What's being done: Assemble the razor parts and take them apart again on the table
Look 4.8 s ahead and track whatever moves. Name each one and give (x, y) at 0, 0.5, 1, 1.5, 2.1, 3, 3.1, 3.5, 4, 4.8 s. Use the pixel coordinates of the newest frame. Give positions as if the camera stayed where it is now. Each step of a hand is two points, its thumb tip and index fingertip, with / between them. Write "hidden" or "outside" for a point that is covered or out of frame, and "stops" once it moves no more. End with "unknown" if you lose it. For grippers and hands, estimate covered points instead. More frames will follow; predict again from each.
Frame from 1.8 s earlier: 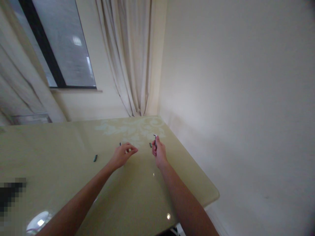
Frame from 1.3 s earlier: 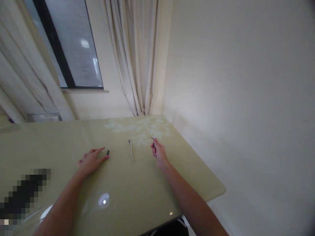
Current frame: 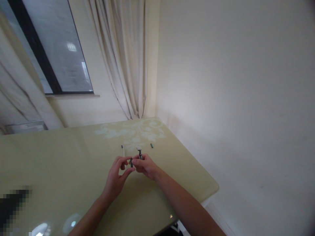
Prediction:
black and silver razor handle: (140, 155) (139, 155) (138, 163) (137, 169) (135, 160) stops
green and black razor cartridge: (131, 163) (131, 162) (129, 165) (127, 162) (125, 158) (124, 160) stops
left hand: (133, 166)/(131, 159) (132, 166)/(131, 159) (130, 161)/(132, 169) (131, 164)/(135, 169) (125, 163)/(126, 154) (125, 164)/(124, 155) (125, 164)/(124, 155) (126, 165)/(126, 157) (128, 167)/(127, 157) (128, 167)/(128, 155)
right hand: (132, 161)/(132, 163) (132, 162)/(133, 164) (131, 167)/(133, 167) (131, 170)/(132, 165) (131, 162)/(133, 164) stops

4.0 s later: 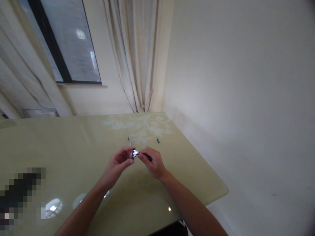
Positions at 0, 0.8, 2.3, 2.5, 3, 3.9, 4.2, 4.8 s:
black and silver razor handle: (143, 155) (144, 155) (144, 154) (144, 155) (144, 154) (165, 138) stops
green and black razor cartridge: (132, 154) (132, 154) (134, 154) (134, 153) (134, 153) (160, 134) stops
white toothbrush: (130, 144) (130, 144) (130, 144) (130, 144) (130, 144) (130, 144) (130, 144) (147, 148)
left hand: (134, 160)/(133, 150) (134, 159)/(135, 148) (136, 158)/(137, 149) (136, 158)/(136, 148) (136, 157)/(136, 149) (133, 159)/(136, 157) (131, 159)/(134, 159) (140, 169)/(147, 165)
right hand: (139, 155)/(138, 157) (140, 155)/(138, 157) (139, 155)/(138, 156) (139, 155)/(138, 155) (139, 155)/(137, 154) (163, 138)/(163, 139) (165, 136)/(165, 137) (140, 143)/(139, 149)

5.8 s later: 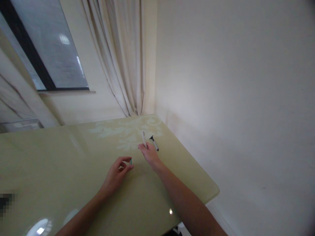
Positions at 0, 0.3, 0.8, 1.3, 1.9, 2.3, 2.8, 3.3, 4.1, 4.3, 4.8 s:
green and black razor cartridge: (131, 163) (124, 160) (125, 162) (125, 160) (126, 162) (124, 161) (124, 160) (124, 164) (116, 156) stops
white toothbrush: (146, 143) (132, 154) (131, 155) (133, 155) (134, 154) (131, 154) (128, 158) (127, 158) (129, 154) (125, 155) (129, 154)
left hand: (133, 163)/(131, 158) (128, 161)/(126, 155) (129, 163)/(127, 156) (128, 163)/(128, 154) (129, 165)/(130, 155) (126, 162)/(132, 156) (126, 162)/(127, 154) (129, 168)/(130, 157) (121, 158)/(120, 151) stops
right hand: (138, 144)/(141, 149) (126, 155)/(129, 160) (128, 158)/(131, 161) (128, 157)/(132, 161) (130, 157)/(133, 159) (130, 160)/(132, 161) (125, 166)/(130, 166) (126, 165)/(128, 167) (136, 154)/(130, 150) stops

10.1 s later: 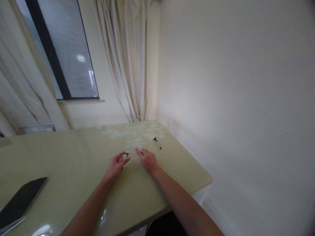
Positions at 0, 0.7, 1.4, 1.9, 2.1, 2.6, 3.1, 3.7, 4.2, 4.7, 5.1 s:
black and silver razor handle: (158, 144) (158, 144) (158, 144) (158, 143) (159, 147) (161, 154) stops
green and black razor cartridge: (127, 155) (126, 155) (126, 157) (130, 158) (132, 162) (126, 162) (124, 161) (125, 162) stops
green and black razor cartridge: (155, 138) (155, 138) (155, 138) (155, 138) (156, 142) (156, 147) stops
white toothbrush: (136, 153) (134, 156) (143, 148) (158, 142) (161, 146) (137, 156) (138, 158) (134, 163) stops
left hand: (130, 156)/(129, 152) (129, 157)/(128, 152) (130, 157)/(128, 153) (132, 160)/(131, 155) (134, 164)/(133, 159) (128, 164)/(126, 158) (126, 162)/(125, 156) (127, 164)/(126, 157) stops
right hand: (140, 156)/(135, 149) (139, 157)/(134, 150) (145, 151)/(142, 146) (160, 146)/(161, 146) (161, 150)/(162, 151) (138, 157)/(137, 157) (138, 160)/(137, 161) (136, 163)/(136, 163) (136, 163)/(136, 164) stops

